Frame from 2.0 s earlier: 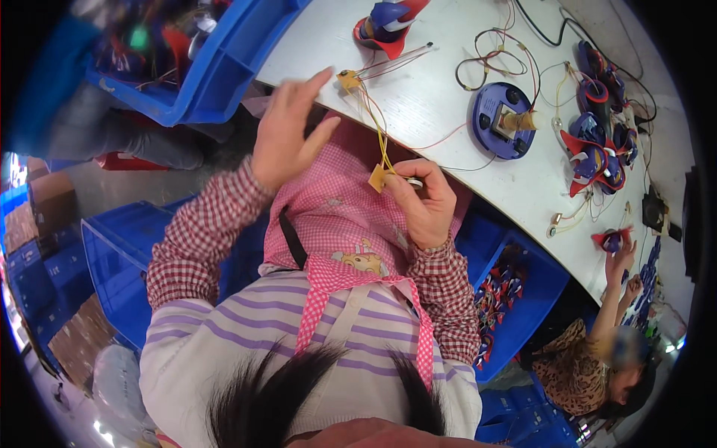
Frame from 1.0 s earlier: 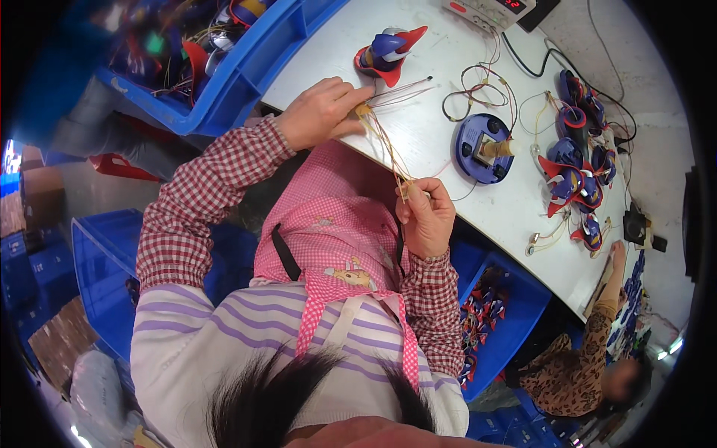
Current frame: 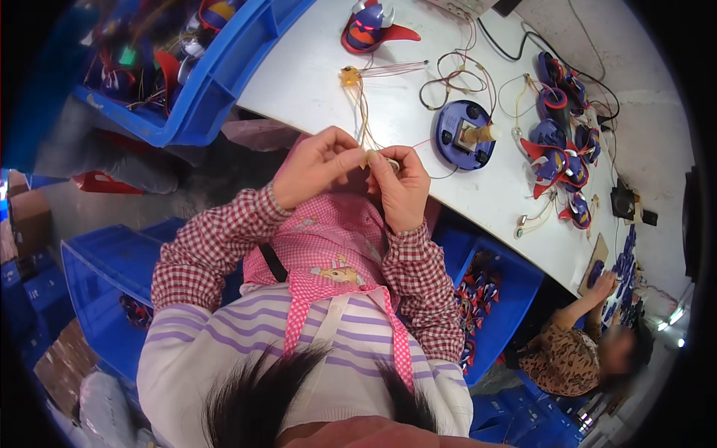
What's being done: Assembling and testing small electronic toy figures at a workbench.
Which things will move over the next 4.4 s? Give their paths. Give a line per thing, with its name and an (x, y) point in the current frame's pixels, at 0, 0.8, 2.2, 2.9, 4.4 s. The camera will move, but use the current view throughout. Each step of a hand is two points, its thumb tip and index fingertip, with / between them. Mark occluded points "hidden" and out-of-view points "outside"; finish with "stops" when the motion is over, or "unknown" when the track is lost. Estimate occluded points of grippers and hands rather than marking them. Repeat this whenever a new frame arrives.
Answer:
small circuit board with wire harness: (351, 76) (370, 70) (339, 71) (331, 71) (326, 78)
wired test plug with tan handle: (475, 134) (475, 134) (475, 134) (475, 134) (522, 106)
left hand: (357, 147)/(354, 148) (349, 153)/(355, 142) (365, 141)/(368, 140) (369, 133)/(370, 129) (372, 55)/outside
right hand: (376, 156)/(379, 154) (374, 167)/(375, 159) (378, 163)/(384, 151) (378, 156)/(385, 145) (445, 107)/(467, 91)

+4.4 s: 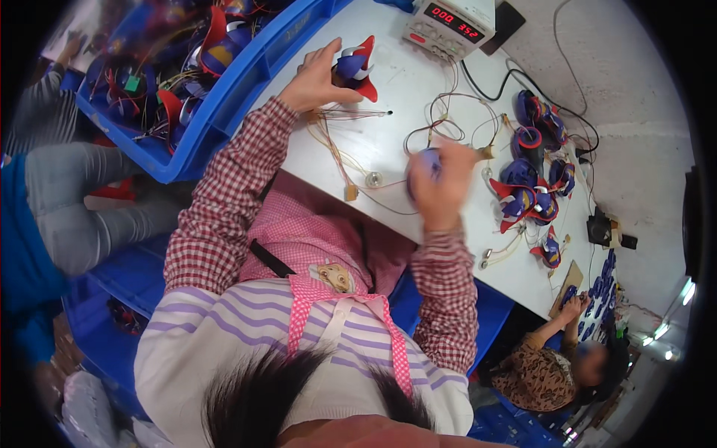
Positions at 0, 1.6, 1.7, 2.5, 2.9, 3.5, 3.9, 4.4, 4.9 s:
purple horned toy figure with red cape: (353, 69) (421, 146) (405, 138) outside hidden hidden hidden hidden hidden
round purple toy base: (423, 174) (433, 197) (427, 196) hidden hidden hidden hidden hidden hidden
small circuit board with wire harness: (313, 116) (364, 220) (354, 223) hidden hidden hidden hidden hidden hidden
wired test plug with tan handle: (482, 153) hidden hidden (508, 136) stops
purple horned toy figure with red cape: (528, 143) (528, 143) (528, 143) (528, 143) (528, 143) (528, 134) (519, 134) (538, 116) (583, 40)
left hand: (355, 97)/(334, 40) (427, 189)/(419, 117) (420, 181)/(407, 105) outside outside (517, 130)/(544, 120) (504, 132)/(530, 117) (523, 122)/(542, 97) (592, 36)/(589, 36)
right hand: (412, 152)/(433, 139) (464, 177)/(475, 168) (465, 176)/(475, 161) unknown

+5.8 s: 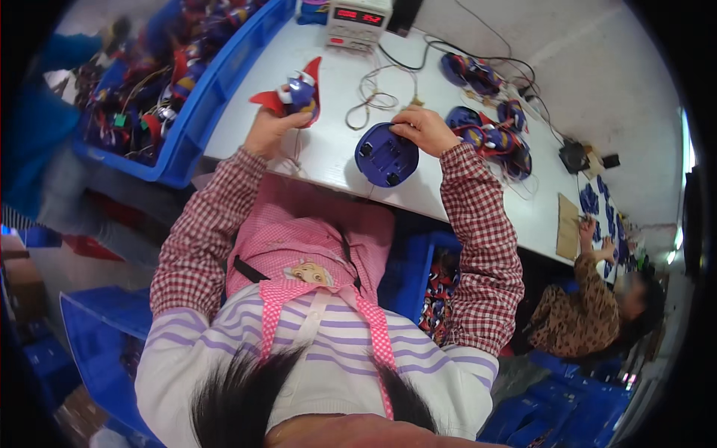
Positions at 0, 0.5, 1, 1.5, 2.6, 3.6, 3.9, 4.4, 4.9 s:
wired test plug with tan handle: (416, 104) (416, 104) (428, 116) (386, 138) (380, 141) stops
round purple toy base: (387, 155) (372, 154) (369, 151) (371, 153) (372, 149) stops
small circuit board with wire harness: (348, 99) (288, 145) (292, 146) (297, 147) (297, 147) (306, 148) (301, 150) (311, 147) (307, 144)
left hand: (310, 112)/(302, 89) (302, 103)/(294, 95) (352, 133)/(337, 120) (353, 138)/(348, 132) (355, 135)/(351, 129) (304, 144)/(303, 136) (236, 189)/(232, 178) (233, 183)/(242, 176) (271, 214)/(280, 211)
right hand: (394, 128)/(394, 123) (369, 122)/(369, 116) (416, 112)/(426, 109) (378, 143)/(388, 129) (370, 146)/(379, 140) (292, 220)/(302, 208) (303, 210)/(297, 211) (309, 223)/(304, 221) (306, 215)/(302, 213)

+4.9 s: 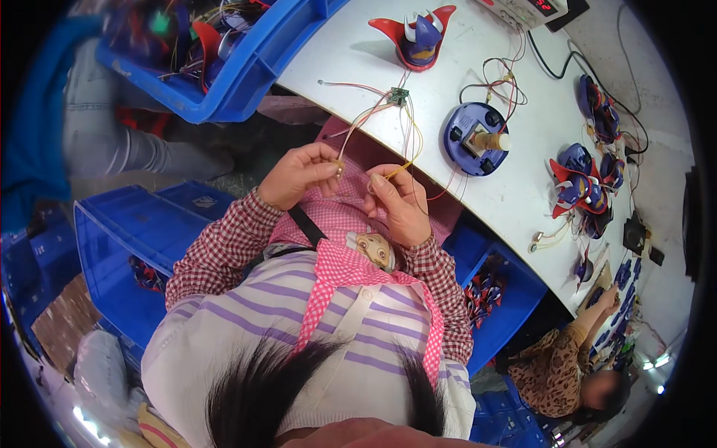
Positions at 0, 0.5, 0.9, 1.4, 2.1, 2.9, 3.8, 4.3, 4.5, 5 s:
small circuit board with wire harness: (398, 97) (410, 101) (411, 98) (400, 90) (412, 98) (413, 97) (433, 99) stops
left hand: (334, 164)/(343, 162) (356, 172)/(360, 171) (405, 101)/(411, 86) (399, 94)/(395, 87) (384, 101)/(381, 83) (344, 146)/(345, 151) (368, 132)/(366, 140) unknown
right hand: (374, 181)/(369, 175) (364, 181)/(370, 170) (365, 184)/(366, 176) (369, 175)/(369, 165) (377, 173)/(373, 166) (390, 135)/(401, 124) (380, 148)/(381, 134) (379, 151)/(382, 139) stops

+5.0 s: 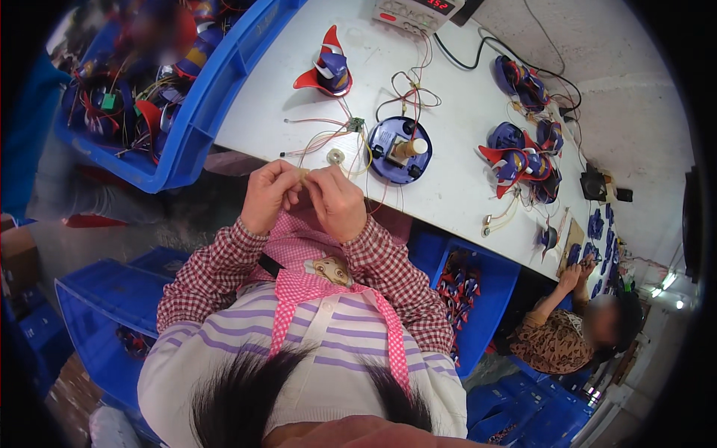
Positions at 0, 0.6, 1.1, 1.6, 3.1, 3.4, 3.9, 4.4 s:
wired test plug with tan handle: (408, 149) (408, 149) (405, 149) (466, 133) (451, 140) stops
purple horned toy figure with red cape: (330, 69) (330, 69) (330, 69) (330, 69) (400, 137) (344, 120) hidden hidden
round purple toy base: (399, 150) (399, 150) (398, 140) (394, 150) (408, 161) (397, 147) (90, 9) hidden
small circuit board with wire harness: (355, 124) (354, 125) (354, 125) (354, 125) hidden (320, 201) hidden hidden
left hand: (294, 171)/(299, 180) (301, 169)/(291, 141) (386, 177)/(390, 112) (327, 140)/(304, 107) (396, 167)/(398, 133) (353, 148)/(367, 98) unknown
right hand: (313, 182)/(312, 175) (342, 231)/(356, 205) (388, 148)/(400, 135) (458, 123)/(463, 121) (427, 139)/(440, 130) (432, 144)/(445, 106) (373, 155)/(376, 144) (359, 186)/(360, 182)

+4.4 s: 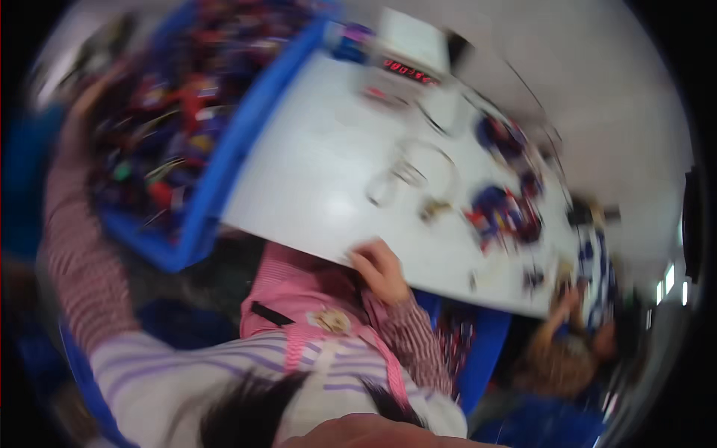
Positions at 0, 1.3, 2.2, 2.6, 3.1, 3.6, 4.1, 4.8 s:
wired test plug with tan handle: (434, 208) (434, 208) (434, 208) (434, 208) (434, 208) (434, 208) (434, 208) (408, 230)
purple horned toy figure with red cape: (488, 218) (488, 218) (495, 240) (500, 283) (438, 316) (320, 192) (310, 188) (306, 194)
round purple toy base: (490, 198) (490, 198) (487, 209) (495, 177) (483, 227) (391, 230) stops
small circuit board with wire harness: hidden hidden hidden (495, 253) (443, 288) (314, 223) (296, 220) (296, 220)
left hand: (124, 86)/(122, 78) (481, 181)/(485, 165) (481, 244)/(483, 210) (472, 286)/(483, 244) (393, 309)/(424, 260) (300, 180)/(324, 154) (352, 184)/(353, 166) (368, 210)/(360, 205)
right hand: (355, 258)/(356, 253) (478, 267)/(480, 258) (480, 192)/(475, 182) (514, 177)/(513, 170) (506, 222)/(498, 213) (413, 236)/(411, 234) (429, 232)/(444, 227) (401, 229)/(408, 218)

